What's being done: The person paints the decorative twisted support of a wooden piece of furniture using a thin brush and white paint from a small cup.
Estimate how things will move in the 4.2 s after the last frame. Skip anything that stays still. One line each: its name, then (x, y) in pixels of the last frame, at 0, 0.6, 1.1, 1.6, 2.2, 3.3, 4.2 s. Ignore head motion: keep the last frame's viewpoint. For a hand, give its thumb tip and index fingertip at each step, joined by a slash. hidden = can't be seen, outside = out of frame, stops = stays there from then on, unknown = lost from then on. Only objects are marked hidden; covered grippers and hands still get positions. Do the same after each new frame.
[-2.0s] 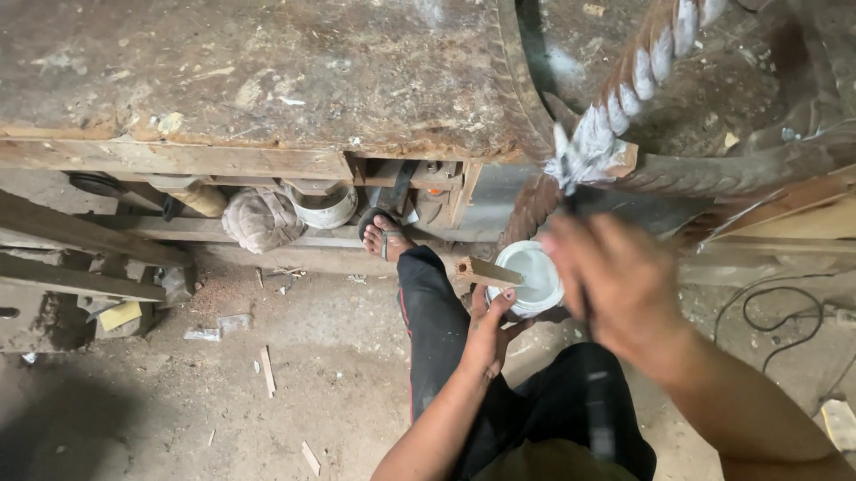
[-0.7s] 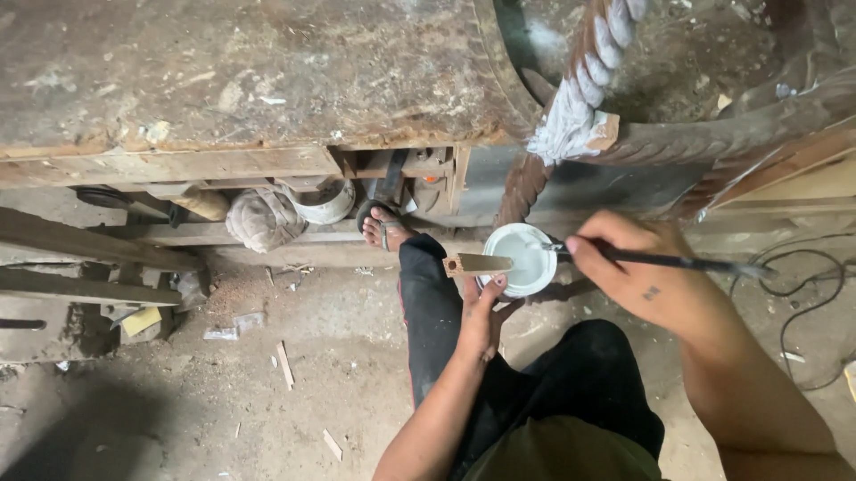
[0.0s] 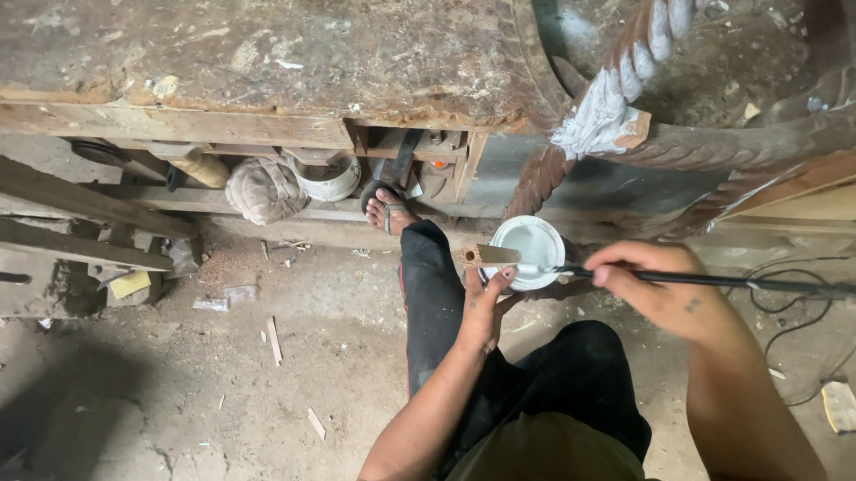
thin black-handled paintbrush: (689, 279) (569, 294) (513, 278) (494, 255) (494, 255) (491, 253) (482, 238)
small white paint cup: (527, 253) (520, 250) (499, 241) (489, 246) hidden hidden hidden
wooden stirring stick: (490, 255) (486, 251) (473, 252) (463, 259) (459, 257) (458, 253) (455, 250)
left hand: (507, 272)/(496, 260) (506, 268)/(496, 256) (509, 258)/(480, 237) (502, 268)/(487, 249) (495, 270)/(480, 243) (500, 258)/(490, 242) (499, 272)/(487, 267)
right hand: (600, 275)/(586, 267) (569, 235)/(558, 209) (525, 225)/(528, 209) (514, 212)/(524, 195) (517, 214)/(524, 213) (510, 217)/(518, 204) (518, 188)/(529, 184)

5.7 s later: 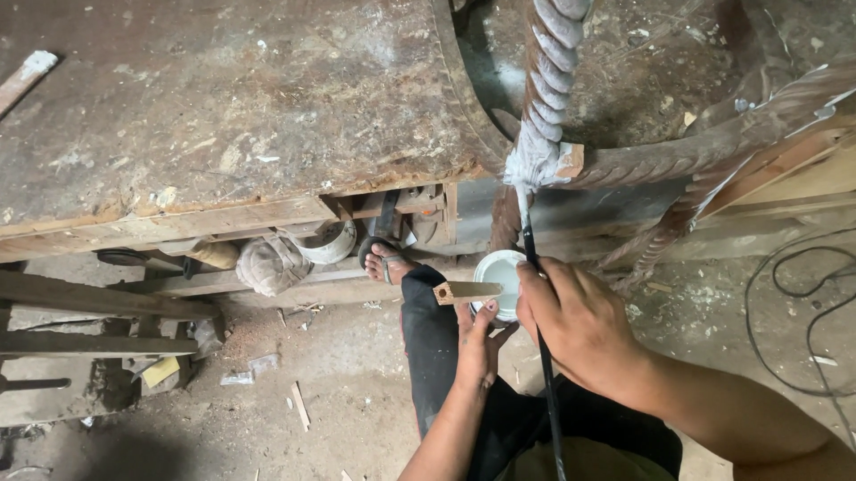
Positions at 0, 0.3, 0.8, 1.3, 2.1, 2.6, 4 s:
thin black-handled paintbrush: (542, 334) (533, 339) (473, 307) (459, 298) (463, 296) (496, 321) (546, 319)
small white paint cup: (502, 285) (503, 284) hidden hidden hidden (484, 282) (507, 282)
wooden stirring stick: (467, 291) (468, 291) (456, 290) (448, 292) (447, 292) (457, 293) (474, 290)
right hand: (533, 284)/(523, 268) (526, 277)/(517, 261) (487, 253)/(496, 241) (480, 248)/(490, 237) (479, 252)/(484, 239) (494, 275)/(499, 259) (525, 264)/(517, 260)

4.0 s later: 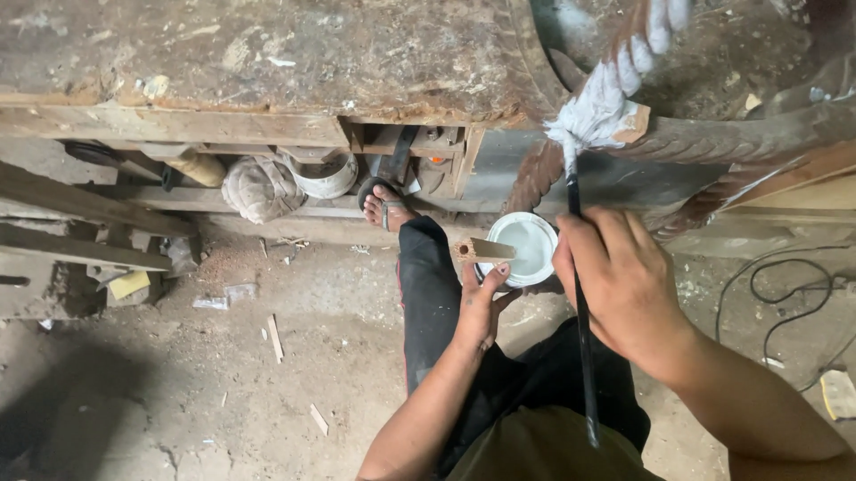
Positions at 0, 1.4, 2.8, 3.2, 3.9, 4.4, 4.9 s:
thin black-handled paintbrush: (580, 294) (584, 286) (590, 293) (597, 295) (617, 297) (705, 311) (695, 299)
wooden stirring stick: (486, 251) (483, 256) (476, 260) (476, 260) (487, 272) (480, 261) (477, 255)
right hand: (569, 231)/(560, 226) (568, 234)/(565, 221) (572, 250)/(566, 240) (589, 252)/(580, 240) (564, 258)/(567, 268) (626, 279)/(611, 291) (678, 254)/(661, 232)

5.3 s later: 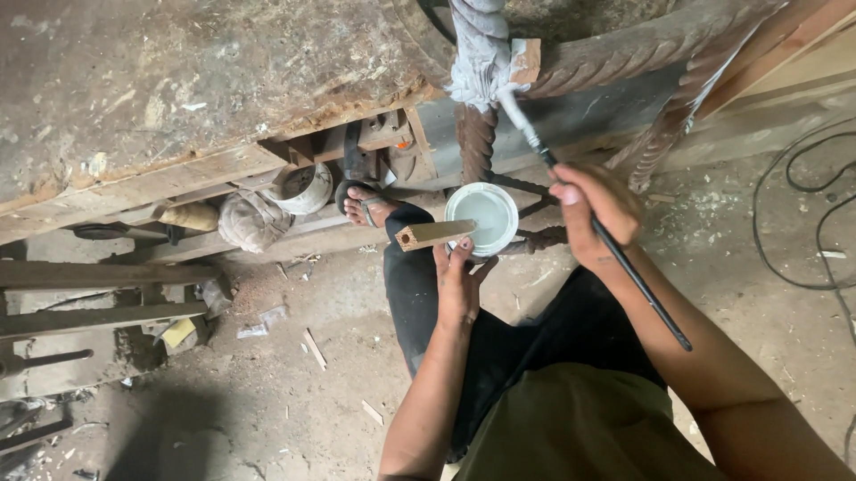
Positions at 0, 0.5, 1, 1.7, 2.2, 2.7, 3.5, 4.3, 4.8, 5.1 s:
thin black-handled paintbrush: (595, 222) (595, 224) (580, 218) (566, 237) (547, 254) (552, 260) (542, 244) (513, 243) (537, 232) (542, 220)
right hand: (569, 185)/(555, 168) (575, 192)/(564, 174) (559, 191)/(545, 174) (543, 206)/(538, 183) (521, 214)/(519, 190) (523, 205)/(520, 186) (524, 200)/(515, 182) (493, 205)/(489, 186) (516, 198)/(516, 180) (525, 202)/(529, 178)

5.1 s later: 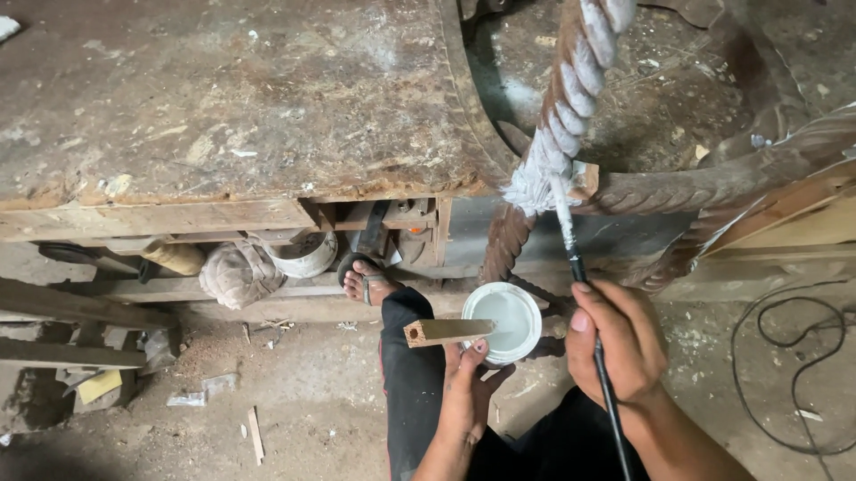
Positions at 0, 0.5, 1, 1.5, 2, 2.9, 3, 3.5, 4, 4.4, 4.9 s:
thin black-handled paintbrush: (594, 334) (596, 333) (612, 349) (701, 240) (719, 248) (664, 414) (672, 410) (738, 405) (845, 397) (809, 451) (823, 470)
small white paint cup: (502, 323) (504, 324) (500, 328) (497, 328) (497, 330) (595, 366) (611, 363) (648, 354) (605, 380) (592, 389) (591, 382)
wooden stirring stick: (448, 330) (453, 333) (450, 337) (452, 335) (448, 338) (543, 337) (568, 326) (621, 272) (541, 314) (522, 363) (552, 350)
left hand: (481, 344)/(465, 315) (481, 346)/(466, 316) (477, 349)/(461, 317) (475, 350)/(463, 319) (475, 353)/(459, 320) (576, 370)/(575, 352) (567, 352)/(581, 341) (590, 320)/(641, 327) (554, 346)/(598, 343) (535, 353)/(567, 341) (520, 347)/(548, 323)
right hand: (579, 312)/(582, 289) (591, 328)/(588, 302) (601, 325)/(593, 302) (644, 214)/(651, 205) (649, 213)/(653, 207) (625, 361)/(611, 349) (638, 364)/(629, 371) (683, 359)/(679, 351) (835, 371)/(838, 394) (740, 429)/(766, 477) (659, 400)/(669, 396)

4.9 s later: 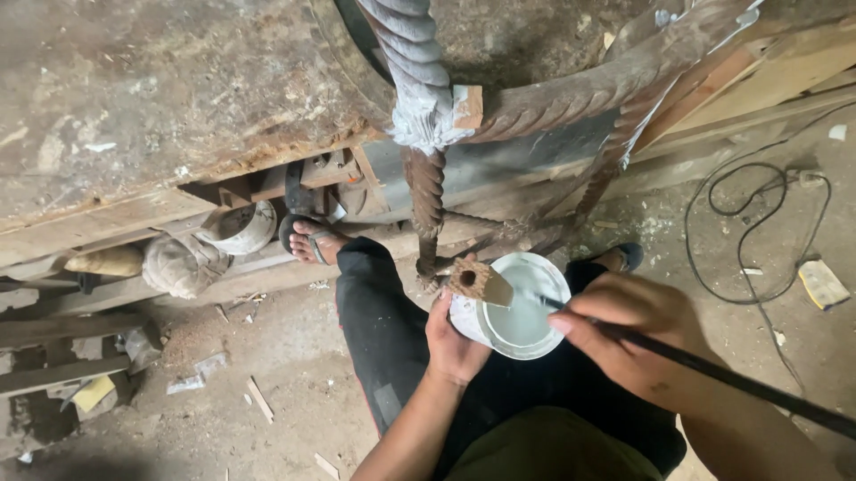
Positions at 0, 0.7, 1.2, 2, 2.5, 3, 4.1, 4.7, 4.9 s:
thin black-handled paintbrush: (689, 361) (709, 345) (715, 336) (805, 214) (807, 195) outside (736, 211) (683, 210) (690, 228)
small white paint cup: (519, 306) (484, 293) (484, 283) (417, 272) (425, 281) (434, 285) (439, 274) (440, 265) (436, 265)
wooden stirring stick: (480, 283) (426, 260) (420, 248) (324, 238) (335, 255) (349, 265) (362, 245) (367, 235) (362, 230)
left hand: (447, 288)/(475, 257) (427, 290)/(450, 264) (436, 279)/(459, 262) (388, 256)/(420, 247) (393, 251)/(425, 245) (397, 263)/(428, 256) (398, 265)/(427, 251) (405, 255)/(431, 246) (406, 256)/(424, 248)
right hand: (553, 324)/(564, 318) (629, 328)/(625, 319) (655, 327)/(649, 320) (759, 144)/(753, 142) (750, 132)/(753, 125) outside/(785, 62) (688, 134)/(693, 127) (652, 142)/(660, 139) (673, 156)/(674, 157)

